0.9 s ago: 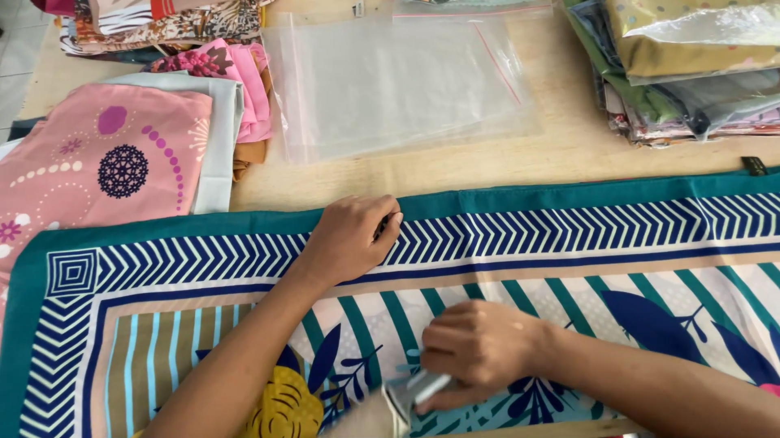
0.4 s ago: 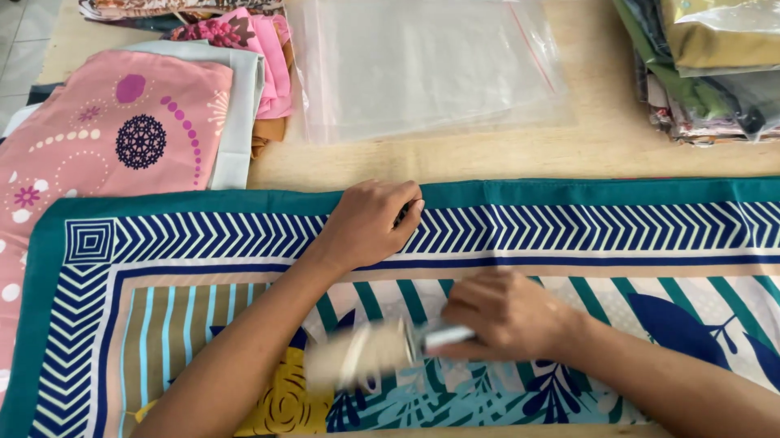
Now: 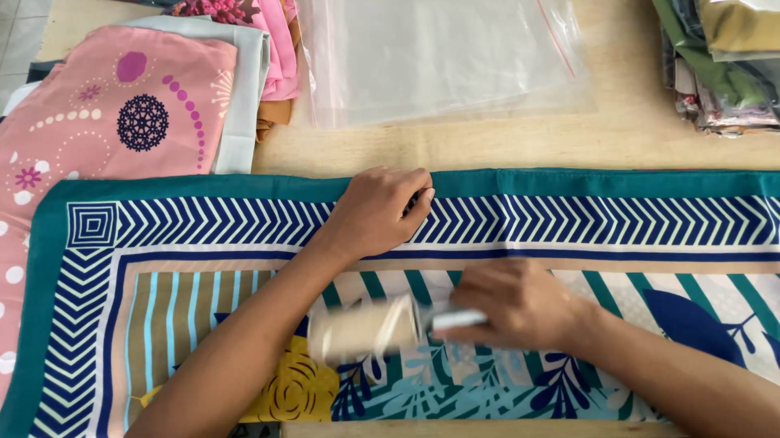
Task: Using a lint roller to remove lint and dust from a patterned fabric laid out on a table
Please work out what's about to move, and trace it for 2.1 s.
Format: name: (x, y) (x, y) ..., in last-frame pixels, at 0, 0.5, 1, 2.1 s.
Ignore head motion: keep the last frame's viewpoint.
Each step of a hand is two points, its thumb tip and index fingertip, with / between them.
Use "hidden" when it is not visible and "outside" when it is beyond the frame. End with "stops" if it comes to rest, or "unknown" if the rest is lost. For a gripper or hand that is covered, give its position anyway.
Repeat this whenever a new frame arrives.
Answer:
lint roller: (385, 326) (382, 347) (389, 326) (380, 317)
right hand: (437, 343)/(458, 315) (430, 353)/(443, 328) (439, 329)/(465, 301) (433, 312)/(426, 291)

